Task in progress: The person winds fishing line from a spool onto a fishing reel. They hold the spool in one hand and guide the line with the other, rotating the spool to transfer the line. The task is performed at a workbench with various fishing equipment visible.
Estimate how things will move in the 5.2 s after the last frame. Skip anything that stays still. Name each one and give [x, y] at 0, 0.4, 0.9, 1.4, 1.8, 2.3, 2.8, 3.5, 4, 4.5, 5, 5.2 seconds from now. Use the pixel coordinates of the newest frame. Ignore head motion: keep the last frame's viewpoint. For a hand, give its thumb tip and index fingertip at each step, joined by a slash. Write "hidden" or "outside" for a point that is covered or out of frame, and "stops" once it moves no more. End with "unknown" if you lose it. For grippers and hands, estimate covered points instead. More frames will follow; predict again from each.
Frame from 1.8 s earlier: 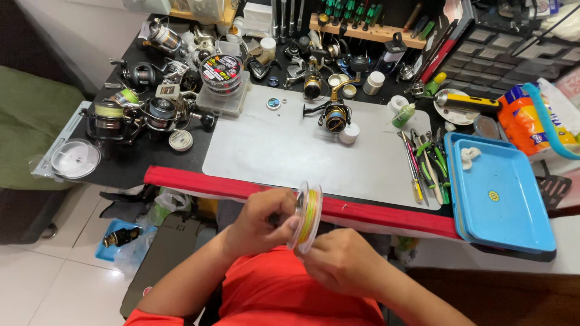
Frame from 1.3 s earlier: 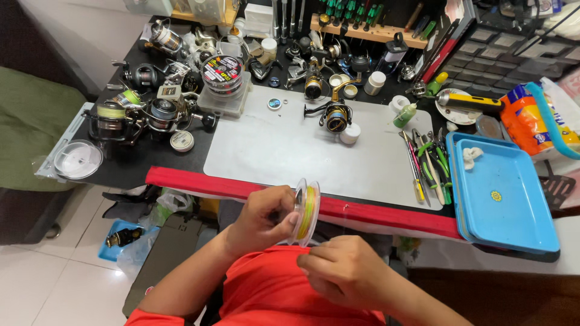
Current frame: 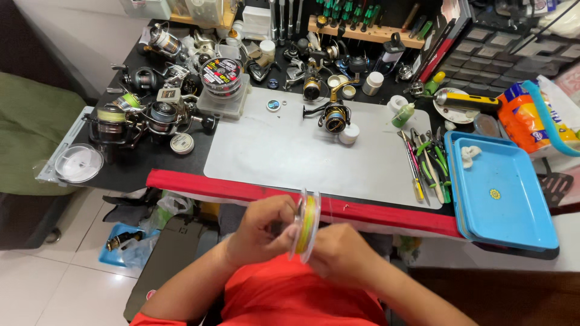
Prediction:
clear plastic spool of multicolored fishing line: [306, 226] [312, 247] [306, 238] [309, 233] [314, 248] [308, 247] [303, 243] [316, 212] [316, 222] [313, 216] [323, 205] [321, 232]
left hand: [300, 230]/[286, 231] [302, 249]/[290, 249] [298, 241]/[287, 242] [300, 237]/[290, 235] [305, 252]/[295, 251] [298, 251]/[290, 250] [294, 248]/[284, 246] [309, 215]/[299, 219] [308, 223]/[299, 229] [306, 222]/[294, 227] [315, 205]/[304, 210] [314, 237]/[301, 233]
right hand: [307, 249]/[289, 243] [316, 230]/[311, 219] [306, 241]/[304, 244] [297, 251]/[290, 249] [317, 225]/[321, 232] [314, 233]/[323, 237] [309, 236]/[313, 240] [331, 265]/[324, 265] [337, 259]/[328, 258] [322, 269]/[320, 269] [342, 245]/[337, 247] [337, 207]/[334, 197]

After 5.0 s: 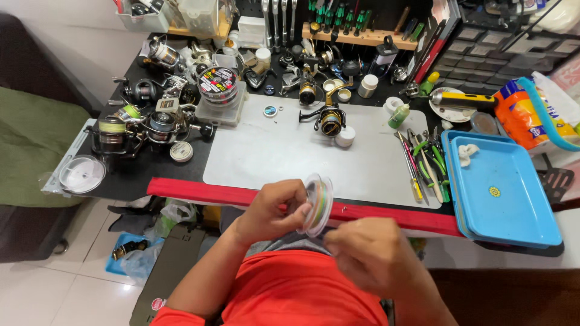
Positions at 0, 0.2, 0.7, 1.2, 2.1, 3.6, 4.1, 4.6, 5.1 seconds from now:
clear plastic spool of multicolored fishing line: [316, 206] [313, 232] [304, 233] [305, 228] [315, 238] [316, 242] [314, 243] [314, 243] [314, 232]
left hand: [309, 206]/[298, 211] [305, 237]/[295, 234] [294, 233]/[288, 235] [297, 231]/[287, 231] [307, 239]/[296, 238] [312, 244]/[299, 242] [304, 245]/[293, 242] [304, 247]/[294, 243] [311, 236]/[303, 236]
right hand: [333, 244]/[329, 247] [330, 207]/[328, 198] [328, 217]/[321, 210] [310, 227]/[319, 233] [340, 210]/[333, 209] [343, 205]/[335, 207] [336, 203]/[335, 200] [340, 206]/[336, 205] [331, 210]/[326, 205]

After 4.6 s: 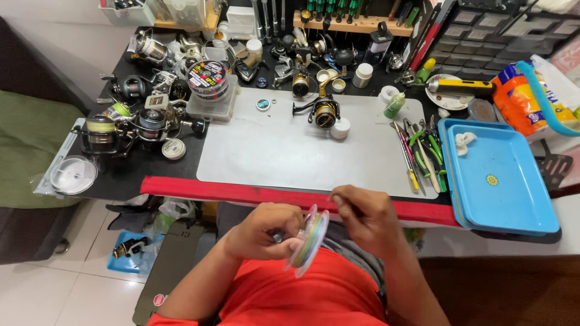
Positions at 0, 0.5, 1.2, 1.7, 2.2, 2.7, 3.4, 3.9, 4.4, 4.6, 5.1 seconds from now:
clear plastic spool of multicolored fishing line: [308, 241] [309, 229] [306, 199] [307, 198] [306, 200] [304, 209] [317, 216] [300, 191] [305, 192] [317, 212] [315, 223]
left hand: [298, 245]/[289, 241] [306, 233]/[299, 233] [301, 201]/[293, 204] [301, 200]/[293, 205] [300, 203]/[291, 206] [299, 210]/[286, 214] [312, 214]/[308, 220] [296, 192]/[297, 196] [302, 190]/[299, 198] [312, 214]/[309, 217] [310, 225]/[302, 228]
right hand: [335, 201]/[331, 201] [327, 206]/[321, 201] [309, 252]/[317, 260] [315, 248]/[311, 251] [316, 241]/[311, 245] [317, 247]/[315, 251] [348, 194]/[342, 195] [317, 193]/[314, 197] [319, 229]/[315, 233] [340, 182]/[333, 184] [340, 188]/[333, 191]

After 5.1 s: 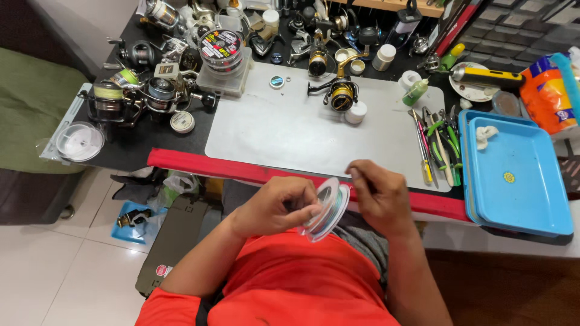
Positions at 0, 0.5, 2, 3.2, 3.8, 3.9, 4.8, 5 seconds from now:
clear plastic spool of multicolored fishing line: [326, 209] [328, 220] [313, 204] [320, 214] [312, 217] [305, 180] [307, 200] [319, 207]
left hand: [321, 211]/[313, 213] [323, 220]/[316, 221] [307, 205]/[301, 207] [314, 215]/[305, 213] [308, 218]/[302, 218] [300, 190]/[294, 192] [299, 201]/[291, 202] [312, 207]/[304, 209]
right hand: [354, 175]/[346, 178] [347, 181]/[341, 183] [310, 221]/[313, 219] [349, 214]/[341, 217] [337, 198]/[332, 196] [310, 237]/[309, 236] [318, 227]/[306, 226] [338, 225]/[326, 225]

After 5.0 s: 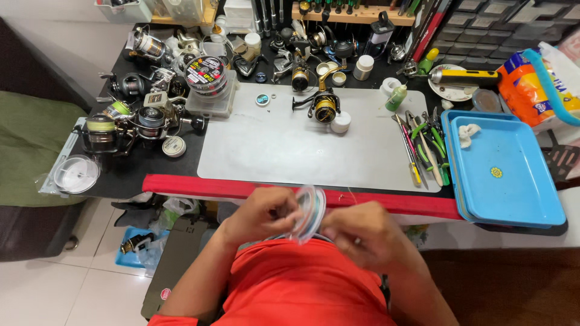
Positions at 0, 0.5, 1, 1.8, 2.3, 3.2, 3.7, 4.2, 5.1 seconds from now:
clear plastic spool of multicolored fishing line: [308, 215] [317, 229] [316, 236] [293, 192] [304, 185] [291, 183] [292, 190] [297, 188] [291, 201]
left hand: [301, 215]/[293, 218] [312, 231]/[300, 230] [310, 237]/[296, 233] [287, 194]/[283, 200] [298, 188]/[291, 193] [288, 183]/[284, 191] [285, 191]/[281, 199] [292, 193]/[286, 194] [284, 200]/[278, 206]
right hand: [323, 231]/[312, 232] [340, 217]/[331, 218] [339, 207]/[336, 210] [296, 263]/[304, 270] [304, 254]/[305, 258] [294, 249]/[295, 252] [296, 254]/[297, 258] [296, 256]/[294, 259] [295, 242]/[300, 249]

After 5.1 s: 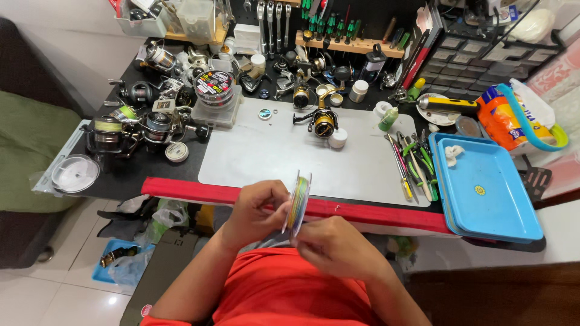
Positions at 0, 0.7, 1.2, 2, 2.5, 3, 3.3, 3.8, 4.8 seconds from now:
clear plastic spool of multicolored fishing line: [297, 205] [312, 218] [311, 225] [295, 189] [301, 196] [290, 213] [296, 265] [287, 183] [299, 197]
left hand: [291, 203]/[284, 209] [305, 221]/[296, 219] [305, 227]/[296, 225] [291, 191]/[285, 197] [294, 199]/[289, 203] [288, 214]/[279, 215] [290, 266]/[288, 259] [283, 183]/[278, 190] [294, 200]/[291, 203]
right hand: [299, 244]/[304, 252] [336, 226]/[327, 230] [337, 222]/[330, 226] [296, 245]/[299, 249] [296, 245]/[304, 252] [303, 238]/[298, 232] [350, 193]/[341, 195] [379, 234]/[369, 225] [298, 234]/[298, 233]

